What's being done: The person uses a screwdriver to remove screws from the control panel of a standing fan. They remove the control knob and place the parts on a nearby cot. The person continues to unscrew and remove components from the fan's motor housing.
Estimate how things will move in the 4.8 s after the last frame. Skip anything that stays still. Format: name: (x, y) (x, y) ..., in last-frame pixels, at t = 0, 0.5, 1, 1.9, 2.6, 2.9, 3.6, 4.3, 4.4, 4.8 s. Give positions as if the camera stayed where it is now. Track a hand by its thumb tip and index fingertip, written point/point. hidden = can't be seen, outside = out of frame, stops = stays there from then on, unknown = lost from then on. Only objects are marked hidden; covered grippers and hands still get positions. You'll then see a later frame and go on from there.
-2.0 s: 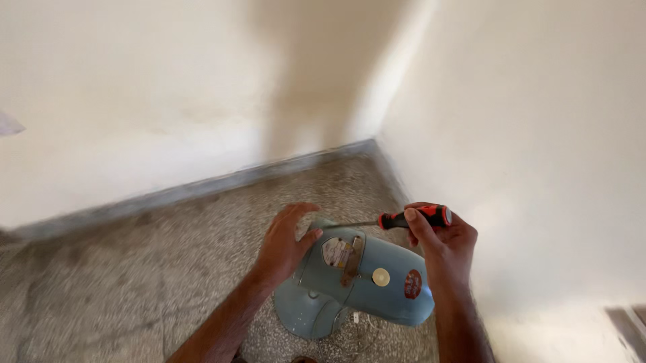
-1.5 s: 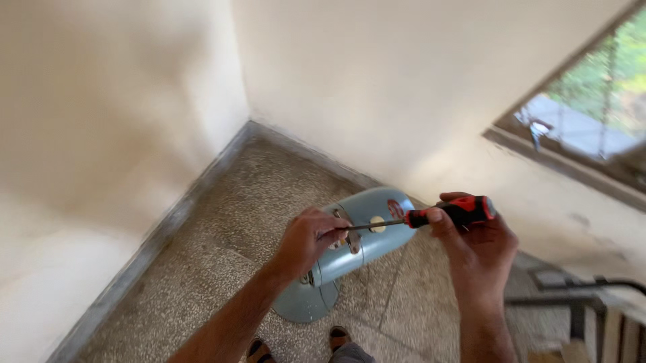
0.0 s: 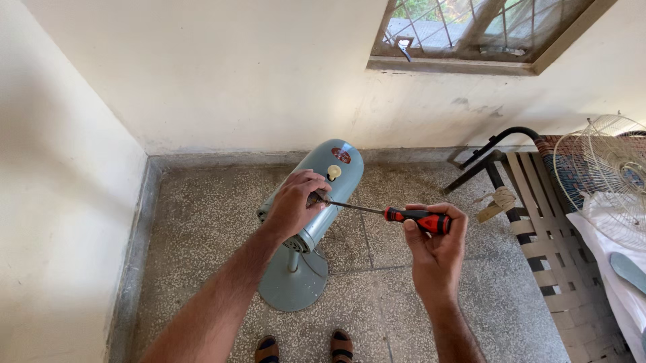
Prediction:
red and black screwdriver: (390, 214) (387, 212) (387, 210) (390, 198) (379, 191) (383, 194) (384, 199) (380, 195) stops
left hand: (325, 210)/(327, 190) (320, 209)/(327, 193) (315, 205)/(327, 194) (322, 203)/(334, 196) (326, 209)/(329, 201) (328, 209)/(330, 201) (329, 212)/(330, 205) (303, 198)/(320, 164) (303, 198)/(319, 164) (323, 216)/(321, 159)
right hand: (411, 222)/(431, 210) (415, 214)/(424, 204) (409, 207)/(412, 197) (411, 192)/(434, 179) (397, 182)/(417, 164) (406, 184)/(429, 165) (410, 193)/(432, 173) (410, 192)/(428, 172) (409, 192)/(426, 171) (404, 195)/(419, 176)

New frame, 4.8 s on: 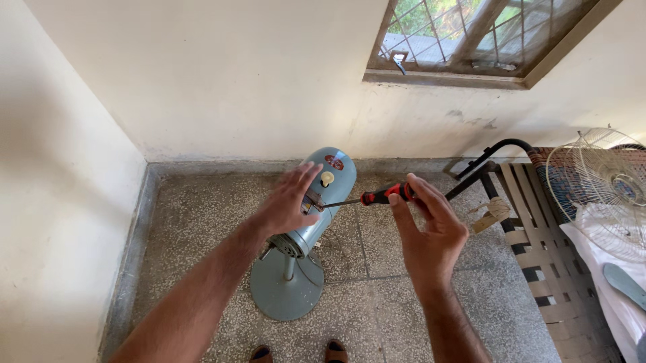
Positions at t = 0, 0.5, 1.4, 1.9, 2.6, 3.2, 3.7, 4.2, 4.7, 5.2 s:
left hand: (319, 220)/(318, 164) (320, 224)/(310, 175) stops
right hand: (396, 199)/(410, 180) (405, 199)/(422, 179) stops

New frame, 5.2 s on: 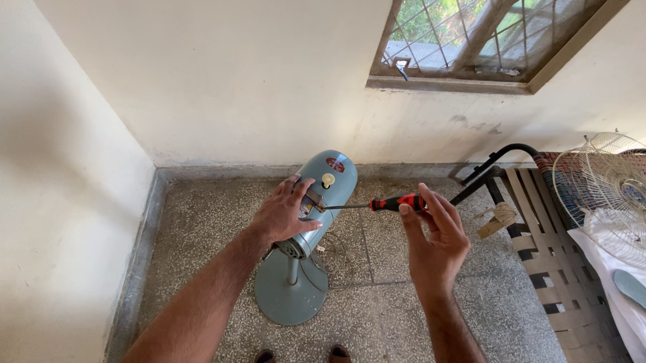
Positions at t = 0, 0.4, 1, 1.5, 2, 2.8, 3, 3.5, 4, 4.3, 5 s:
left hand: (319, 227)/(310, 180) (319, 227)/(309, 179) (319, 228)/(309, 180) (318, 227)/(309, 179) (319, 227)/(307, 178) (319, 226)/(308, 177) (319, 226)/(308, 176) (320, 226)/(308, 179) (315, 195)/(306, 179) stops
right hand: (406, 211)/(421, 189) (410, 209)/(425, 190) (414, 211)/(429, 188) (410, 209)/(426, 187) (408, 212)/(426, 192) (417, 211)/(435, 189) (409, 214)/(427, 192) (408, 210)/(430, 187) (411, 207)/(428, 186) (415, 209)/(432, 183) (411, 208)/(428, 190)

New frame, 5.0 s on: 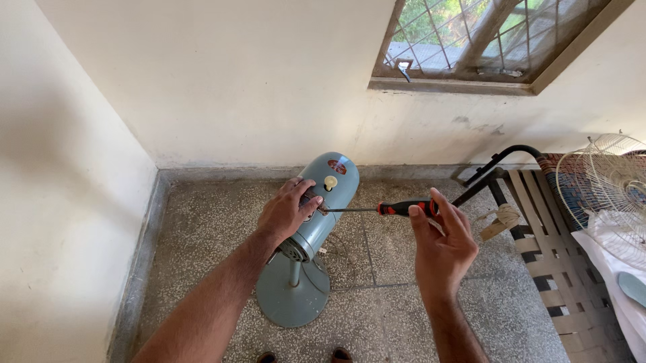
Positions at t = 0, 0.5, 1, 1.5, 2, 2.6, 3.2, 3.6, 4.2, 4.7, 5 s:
right hand: (415, 212)/(433, 194) (422, 214)/(441, 193) (422, 210)/(437, 195) (418, 209)/(434, 191) (419, 210)/(434, 191) (405, 230)/(410, 222) (403, 231)/(415, 230) (395, 223)/(407, 233) (389, 217)/(399, 231) (392, 225)/(395, 213) (391, 224)/(408, 225)

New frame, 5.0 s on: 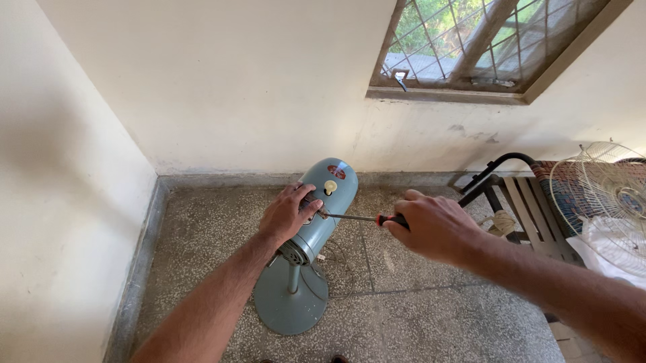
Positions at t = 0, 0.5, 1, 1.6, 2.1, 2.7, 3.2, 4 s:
red and black screwdriver: (381, 220) (390, 222) (352, 208) (349, 214) (356, 221) (375, 236) (451, 284) outside
small metal screw: (325, 215) (324, 214) (325, 214) (325, 215) (327, 216) (346, 235) (419, 274) outside
left hand: (320, 202)/(312, 187) (318, 202)/(309, 188) (320, 202)/(310, 186) (320, 205)/(311, 187) (319, 205)/(310, 187) (308, 205)/(306, 188) (414, 278)/(414, 270) outside
right hand: (389, 225)/(405, 227) (378, 244)/(384, 241) (327, 218)/(332, 215) (325, 218)/(328, 219) (330, 222)/(330, 217) (351, 240)/(347, 236) (422, 280)/(419, 270) outside

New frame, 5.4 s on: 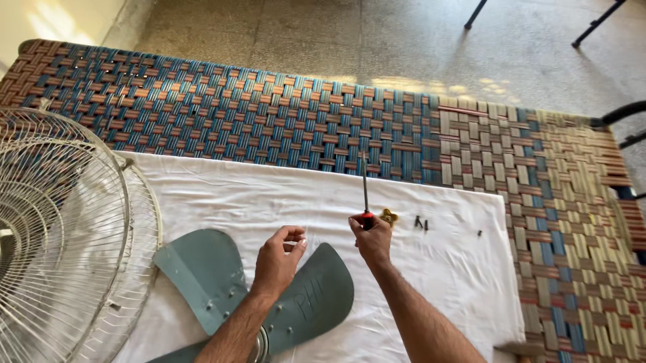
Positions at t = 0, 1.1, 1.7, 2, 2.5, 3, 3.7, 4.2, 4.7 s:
red and black screwdriver: (366, 205) (351, 272) hidden hidden hidden hidden hidden hidden hidden
left hand: (304, 241)/(302, 234) (155, 362)/(152, 329) unknown
right hand: (351, 219)/(353, 219) (323, 296)/(326, 283) unknown

